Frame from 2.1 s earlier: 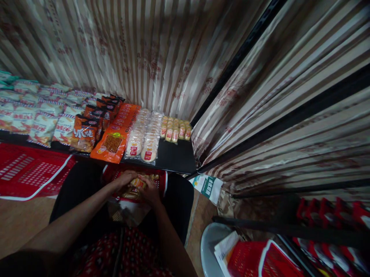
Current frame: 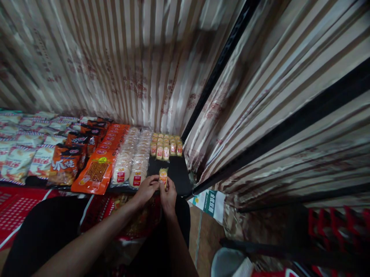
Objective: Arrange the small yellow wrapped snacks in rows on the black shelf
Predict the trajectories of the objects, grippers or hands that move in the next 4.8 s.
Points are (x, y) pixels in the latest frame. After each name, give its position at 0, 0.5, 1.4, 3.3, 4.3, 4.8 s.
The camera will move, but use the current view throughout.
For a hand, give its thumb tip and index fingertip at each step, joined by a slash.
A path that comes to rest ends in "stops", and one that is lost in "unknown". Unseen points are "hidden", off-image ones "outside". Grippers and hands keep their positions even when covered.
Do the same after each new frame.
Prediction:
small yellow wrapped snack: (163, 177) (166, 172) (172, 163) (174, 154) stops
left hand: (160, 184)/(163, 178) (164, 177)/(165, 172) (172, 168)/(172, 165) (174, 162)/(174, 157) stops
right hand: (163, 182)/(164, 177) (166, 176)/(167, 172) (172, 167)/(174, 164) (175, 156)/(177, 153) stops

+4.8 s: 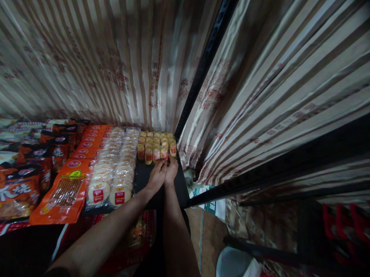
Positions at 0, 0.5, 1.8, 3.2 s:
left hand: (165, 167)/(168, 161) (166, 166)/(167, 161) (160, 201)/(167, 191) unknown
right hand: (168, 161)/(168, 155) (168, 162)/(169, 155) (165, 193)/(162, 182) (113, 234)/(112, 239)

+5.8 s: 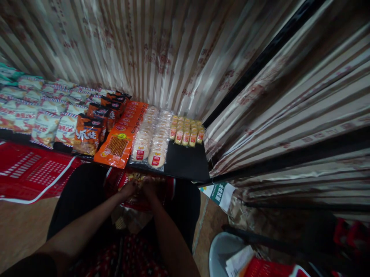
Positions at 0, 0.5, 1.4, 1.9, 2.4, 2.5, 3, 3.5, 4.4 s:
small yellow wrapped snack: hidden (144, 184) (153, 192) (159, 190) (167, 183) (168, 181) (175, 176) (182, 172) (179, 170)
right hand: (147, 179)/(146, 181) (150, 178)/(147, 179) (160, 179)/(157, 181) (169, 182)/(166, 182) (177, 181)/(174, 179) (178, 181)/(175, 178) (178, 179)/(179, 175) (182, 178)/(185, 174) (183, 180)/(178, 172)

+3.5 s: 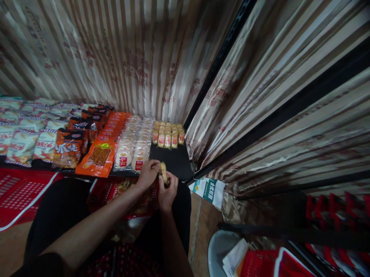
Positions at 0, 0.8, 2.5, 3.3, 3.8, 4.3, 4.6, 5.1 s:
small yellow wrapped snack: (164, 172) (161, 170) (185, 148) (185, 140) (183, 140) stops
right hand: (163, 177)/(166, 173) (164, 179)/(160, 173) (186, 151)/(187, 146) (185, 144)/(188, 142) (184, 145)/(185, 142) (183, 147)/(184, 144) stops

